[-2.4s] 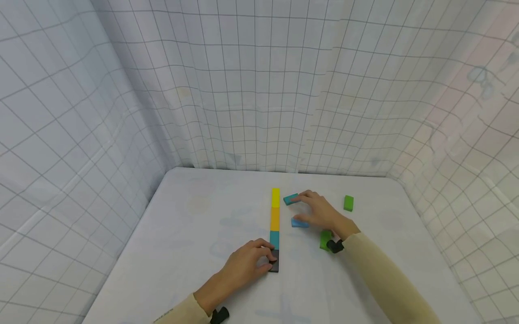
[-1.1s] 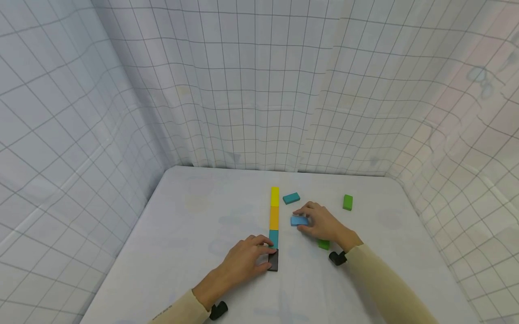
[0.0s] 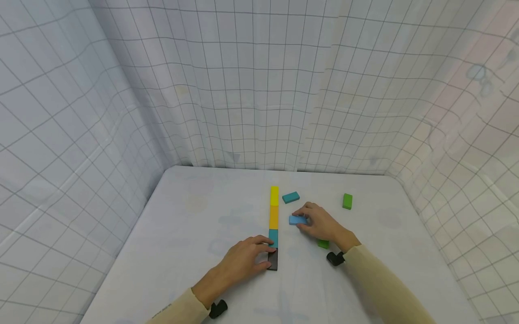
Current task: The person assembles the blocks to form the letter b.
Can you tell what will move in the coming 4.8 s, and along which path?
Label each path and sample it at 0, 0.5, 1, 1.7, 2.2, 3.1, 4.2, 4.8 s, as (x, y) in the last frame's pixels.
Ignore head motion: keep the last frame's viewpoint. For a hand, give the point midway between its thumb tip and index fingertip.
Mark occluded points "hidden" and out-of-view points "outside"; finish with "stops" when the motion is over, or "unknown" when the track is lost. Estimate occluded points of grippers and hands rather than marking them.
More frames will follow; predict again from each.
light blue block: (298, 220) (294, 219) (290, 218) stops
right hand: (287, 221) (284, 220) (279, 219) (277, 219) (276, 220) (276, 219) (281, 209) (281, 199)

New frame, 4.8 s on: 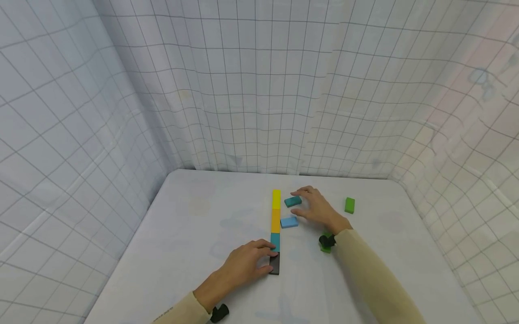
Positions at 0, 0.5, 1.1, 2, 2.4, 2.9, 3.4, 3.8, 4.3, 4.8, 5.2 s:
teal block: (293, 202) (293, 202) (293, 201) (294, 203) (296, 203) (299, 205) (302, 208) (305, 212) (308, 218) (308, 221) (308, 223)
right hand: (283, 203) (282, 200) (284, 202) (286, 203) (286, 204) (290, 205) (293, 210) (295, 214) (299, 220) (299, 223) (298, 225)

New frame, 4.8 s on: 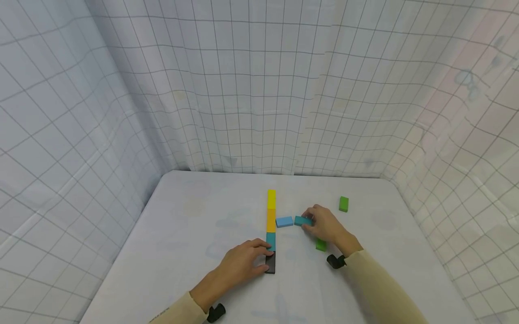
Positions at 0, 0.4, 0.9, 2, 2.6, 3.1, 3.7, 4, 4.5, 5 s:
right hand: (294, 223) (293, 224) (293, 225) (295, 223) (304, 229) (310, 239) stops

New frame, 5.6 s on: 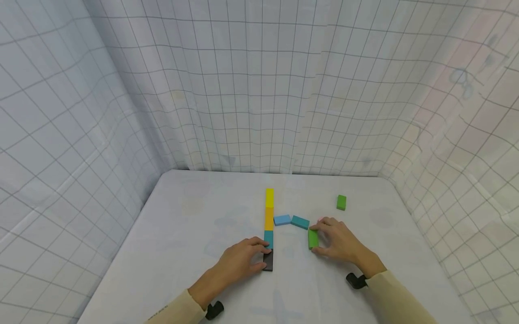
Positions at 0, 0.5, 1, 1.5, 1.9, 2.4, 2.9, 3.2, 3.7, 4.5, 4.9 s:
right hand: (303, 239) (304, 240) (304, 239) (304, 239) (304, 239) (305, 237) (311, 232) (315, 230) (316, 226) stops

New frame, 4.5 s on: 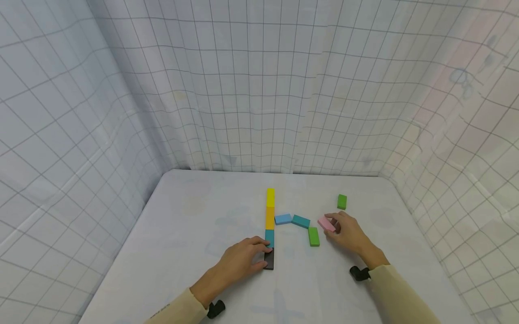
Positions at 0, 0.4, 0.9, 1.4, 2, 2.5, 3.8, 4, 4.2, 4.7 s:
pink block: (327, 224) (327, 223) (324, 221) (318, 224) (311, 229) (305, 234) (290, 251) (290, 253) (289, 255) (286, 259)
right hand: (317, 224) (318, 223) (315, 221) (309, 224) (303, 230) (297, 236) (282, 252) (281, 253) (281, 256) (278, 260)

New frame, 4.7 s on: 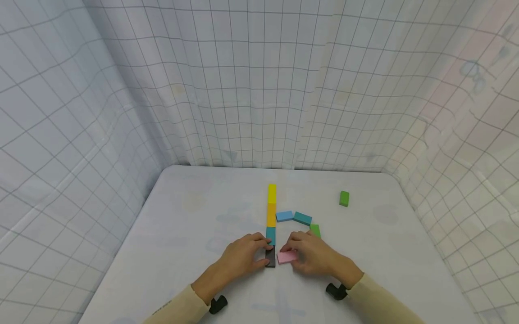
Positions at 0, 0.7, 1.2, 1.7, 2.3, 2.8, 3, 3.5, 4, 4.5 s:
right hand: (279, 258) (277, 259) (277, 259) (278, 256) (295, 230) (309, 216) (313, 212) (325, 203) (330, 202) (331, 206)

